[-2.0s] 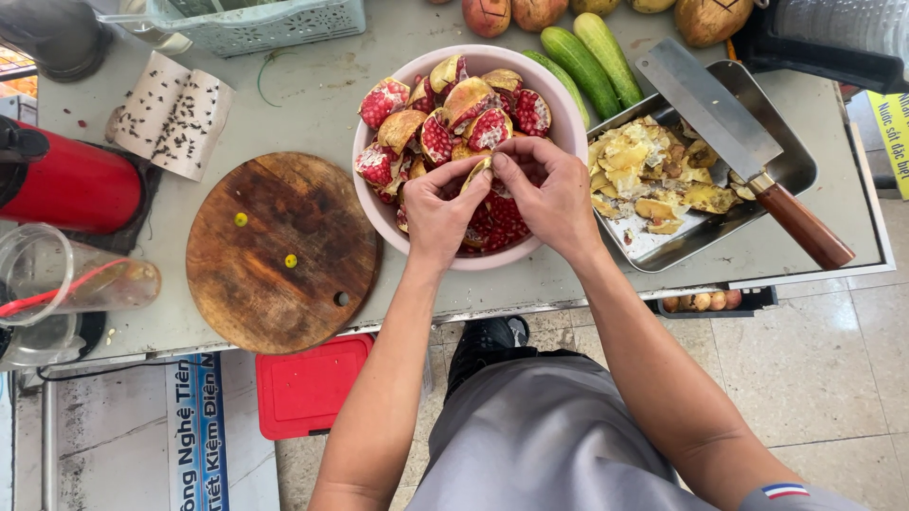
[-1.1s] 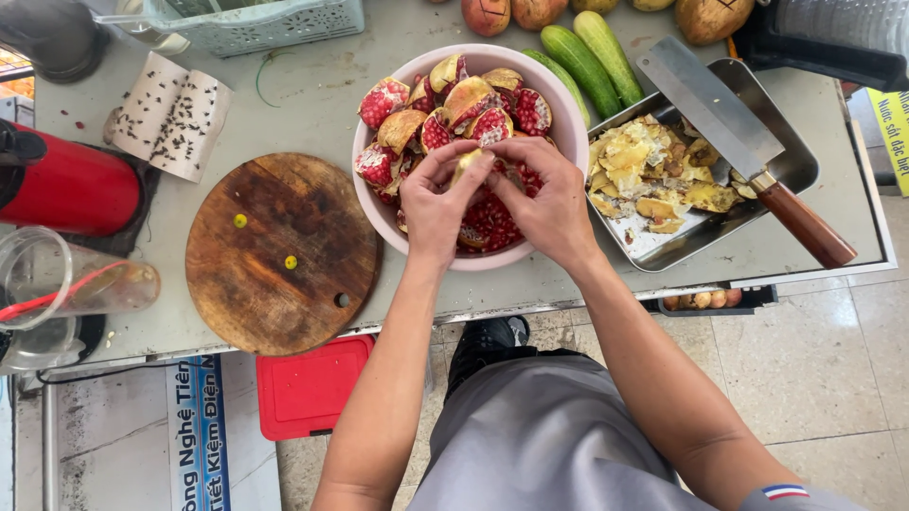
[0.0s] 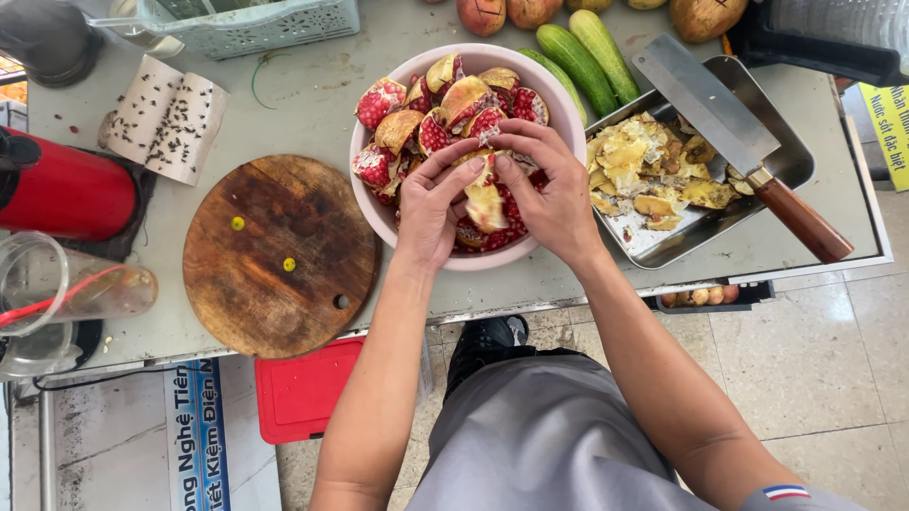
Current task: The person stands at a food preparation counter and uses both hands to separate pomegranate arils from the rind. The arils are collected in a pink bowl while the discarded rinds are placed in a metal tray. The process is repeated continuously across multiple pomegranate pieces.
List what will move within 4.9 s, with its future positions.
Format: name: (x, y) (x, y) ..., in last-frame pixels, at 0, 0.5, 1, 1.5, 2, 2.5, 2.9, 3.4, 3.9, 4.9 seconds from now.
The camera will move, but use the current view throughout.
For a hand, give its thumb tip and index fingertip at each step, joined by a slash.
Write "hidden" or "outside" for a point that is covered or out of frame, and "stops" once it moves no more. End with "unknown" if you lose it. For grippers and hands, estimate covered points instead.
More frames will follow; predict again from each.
pomegranate piece with red arils: (484, 185) (494, 184) (487, 174) (490, 169) (495, 179) (651, 160) (672, 130) (666, 136) (652, 141) (476, 166)
large yellow strip of pomegranate rind: (484, 199) (498, 194) (489, 180) (493, 176) (494, 191) (666, 120) (729, 95) (709, 93) (665, 93) (480, 128)
left hand: (472, 166)/(472, 144) (473, 162)/(471, 135) (469, 158)/(471, 139) (468, 164)/(462, 141) (483, 157)/(488, 128) (668, 78)/(670, 84) (699, 139)/(682, 141) (680, 152)/(681, 129) (652, 148)/(654, 139) (492, 168)/(491, 147)
right hand: (504, 160)/(497, 140) (497, 173)/(500, 135) (490, 183)/(499, 156) (509, 162)/(502, 148) (518, 168)/(506, 125) (679, 140)/(673, 133) (721, 134)/(712, 130) (714, 131)/(693, 139) (690, 127)/(679, 127) (505, 161)/(500, 156)

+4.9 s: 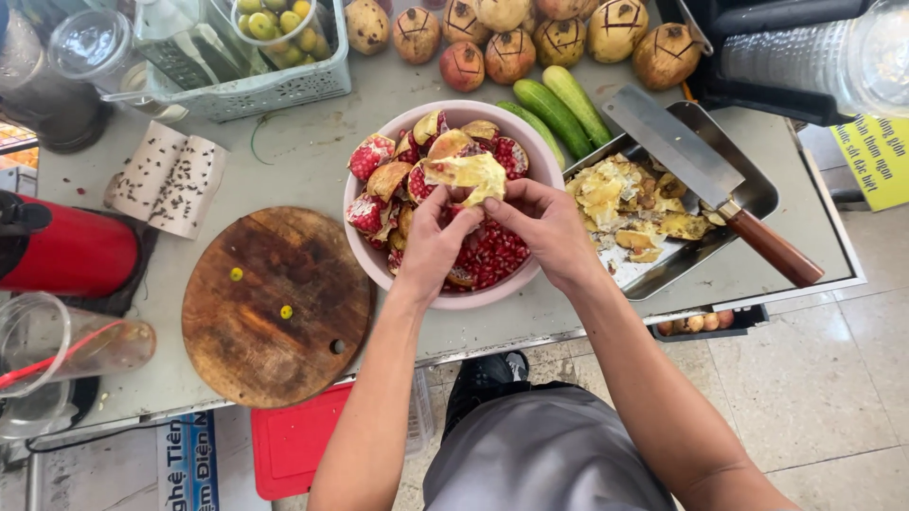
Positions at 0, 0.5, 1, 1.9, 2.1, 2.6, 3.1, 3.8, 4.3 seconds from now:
pomegranate piece with red arils: (466, 207) (484, 208) (500, 207) (488, 195) (491, 198) (487, 204) (513, 206) (500, 206) (497, 198)
large yellow strip of pomegranate rind: (469, 173) (508, 163) (583, 138) (648, 184) (648, 184) (648, 184) hidden hidden hidden
left hand: (481, 208)/(480, 189) (491, 212)/(489, 188) (500, 220)/(499, 183) (482, 212)/(474, 175) (486, 217)/(476, 180) (477, 204)/(490, 180) (487, 197)/(517, 181) (490, 197)/(506, 171) (486, 188)/(505, 167)
right hand: (493, 202)/(488, 198) (517, 179)/(517, 179) (586, 156)/(587, 158) (513, 205)/(506, 201) (512, 203)/(504, 199) (553, 197)/(550, 194) (627, 206)/(630, 192) (514, 212)/(514, 203) (510, 202)/(510, 196)

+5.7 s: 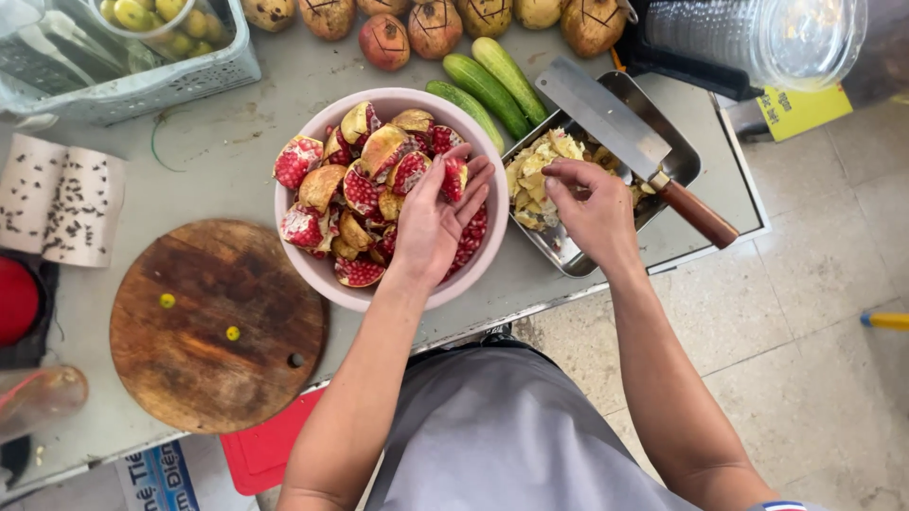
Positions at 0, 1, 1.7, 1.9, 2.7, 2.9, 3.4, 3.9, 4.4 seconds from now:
pomegranate piece with red arils: (453, 179) (439, 166) (419, 148) (421, 148) (438, 144) stops
left hand: (436, 161)/(467, 149) (419, 145)/(449, 136) (425, 164)/(441, 129) (425, 160)/(439, 122) (433, 172)/(436, 126) (427, 153)/(433, 117) (423, 151)/(432, 115) (420, 146)/(428, 113) (422, 156)/(431, 116)
right hand: (550, 180)/(547, 169) (491, 173)/(481, 165) (436, 153)/(439, 148) (440, 155)/(441, 145) (462, 142)/(460, 132) (461, 140)/(458, 129) (463, 136)/(453, 129) (452, 142)/(448, 144) (457, 141)/(453, 141)

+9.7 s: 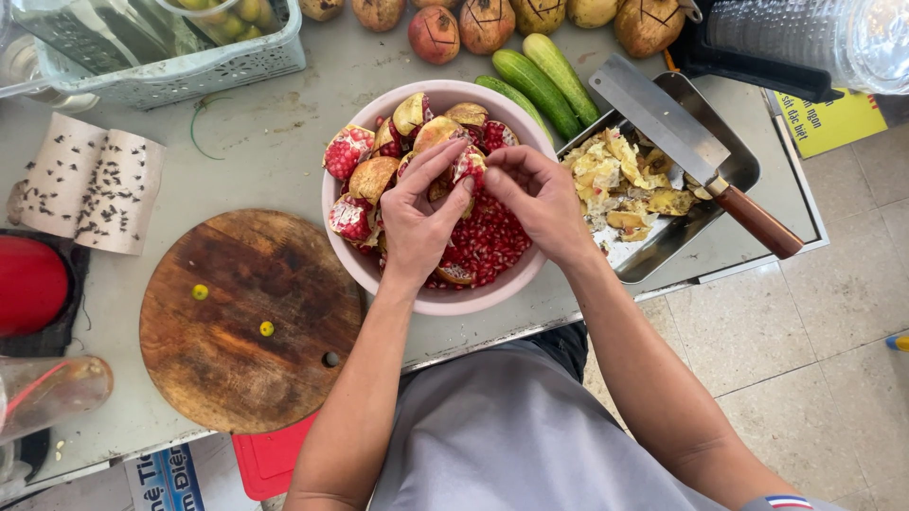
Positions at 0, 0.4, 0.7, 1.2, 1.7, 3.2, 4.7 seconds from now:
left hand: (470, 186)/(462, 142) (472, 184)/(462, 143) (474, 187)/(469, 146) (467, 183)/(454, 133) (465, 182)/(451, 141) (482, 192)/(473, 159) (463, 178)/(473, 160)
right hand: (489, 175)/(485, 163) (497, 168)/(485, 168) (486, 175)/(482, 169) (486, 176)/(483, 166) (495, 168)/(487, 170) (497, 168)/(488, 164) (508, 164)/(492, 160)

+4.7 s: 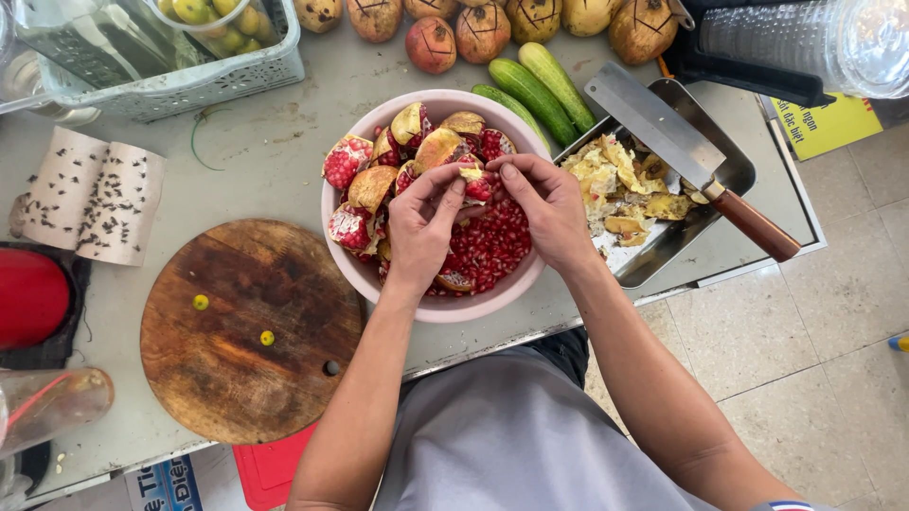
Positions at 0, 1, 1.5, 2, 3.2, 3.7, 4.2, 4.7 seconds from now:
left hand: (461, 185)/(471, 167) (460, 186)/(466, 154) (468, 187)/(469, 153) (446, 172)/(461, 145) (457, 177)/(461, 155) (466, 181)/(465, 162) stops
right hand: (506, 171)/(490, 167) (490, 181)/(489, 168) (493, 178)/(486, 171) (491, 180)/(488, 171) (484, 192)/(484, 174) (498, 177)/(489, 176) stops

